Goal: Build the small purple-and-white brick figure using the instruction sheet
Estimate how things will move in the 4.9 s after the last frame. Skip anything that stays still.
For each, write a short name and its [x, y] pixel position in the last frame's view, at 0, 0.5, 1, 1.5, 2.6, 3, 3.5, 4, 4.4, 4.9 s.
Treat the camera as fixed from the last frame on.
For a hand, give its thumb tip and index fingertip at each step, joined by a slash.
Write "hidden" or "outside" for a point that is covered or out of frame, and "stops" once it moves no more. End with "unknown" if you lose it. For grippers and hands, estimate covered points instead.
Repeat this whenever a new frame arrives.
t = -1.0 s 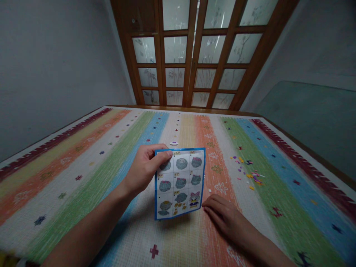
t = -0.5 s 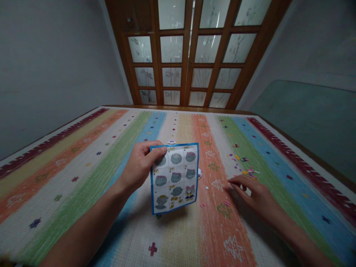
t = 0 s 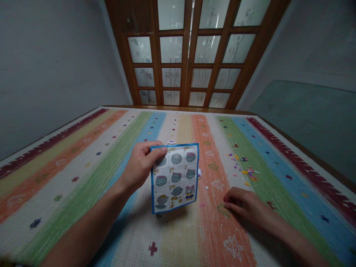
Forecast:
right hand: [225, 202]/[226, 206] [227, 200]/[228, 208] [214, 185]/[213, 189] stops

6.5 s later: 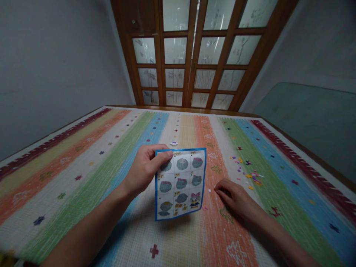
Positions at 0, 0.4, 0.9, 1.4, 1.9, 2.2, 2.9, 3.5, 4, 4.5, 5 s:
right hand: [218, 190]/[217, 194] [217, 190]/[216, 194] [221, 188]/[219, 193] [229, 203]/[229, 205] [220, 193]/[219, 200] [218, 194]/[216, 198] [217, 192]/[213, 194] [216, 191]/[216, 195] [216, 191]/[216, 195] [223, 187]/[223, 190] [273, 178]/[272, 181]

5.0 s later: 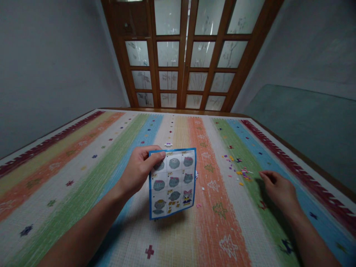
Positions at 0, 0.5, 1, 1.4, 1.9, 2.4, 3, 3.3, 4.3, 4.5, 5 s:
small pink brick: hidden hidden [248, 180] [250, 181] [252, 182] [256, 186] stops
right hand: [261, 174]/[260, 176] [251, 178]/[251, 180] [250, 179]/[249, 182] [252, 180]/[250, 183] [254, 181]/[251, 183] [254, 179]/[252, 180] [262, 179]/[260, 178] [265, 179]/[263, 176] [273, 177]/[275, 173] [270, 174]/[280, 178] [252, 177]/[251, 176]

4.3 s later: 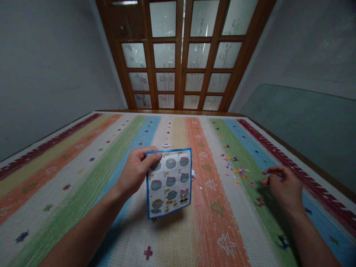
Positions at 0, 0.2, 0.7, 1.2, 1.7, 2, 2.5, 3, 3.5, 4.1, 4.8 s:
right hand: [269, 175]/[270, 170] [266, 171]/[275, 175] [248, 175]/[247, 174] [238, 176]/[235, 175] [238, 175]/[236, 178] [253, 173]/[246, 169] [252, 175]/[241, 171] [251, 174]/[242, 171] [249, 176]/[243, 174] [246, 175]/[244, 176] [246, 174]/[245, 176]

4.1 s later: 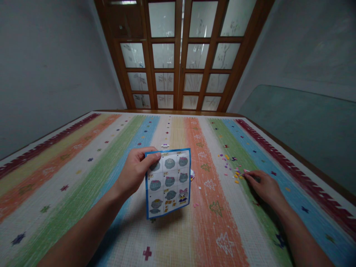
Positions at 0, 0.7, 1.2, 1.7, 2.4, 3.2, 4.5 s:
thin white brick: hidden hidden hidden hidden hidden [247, 172] [206, 195]
right hand: [244, 174]/[243, 176] [244, 174]/[243, 176] [237, 169]/[234, 171] [209, 190]/[207, 194] [244, 166]/[241, 168] [248, 171]/[249, 173] [206, 196]/[204, 200]

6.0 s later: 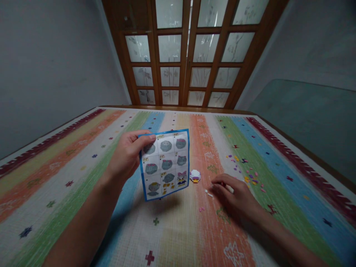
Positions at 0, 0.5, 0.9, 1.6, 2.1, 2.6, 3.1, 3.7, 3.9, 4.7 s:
right hand: [214, 185]/[211, 187] [199, 175]/[197, 179] stops

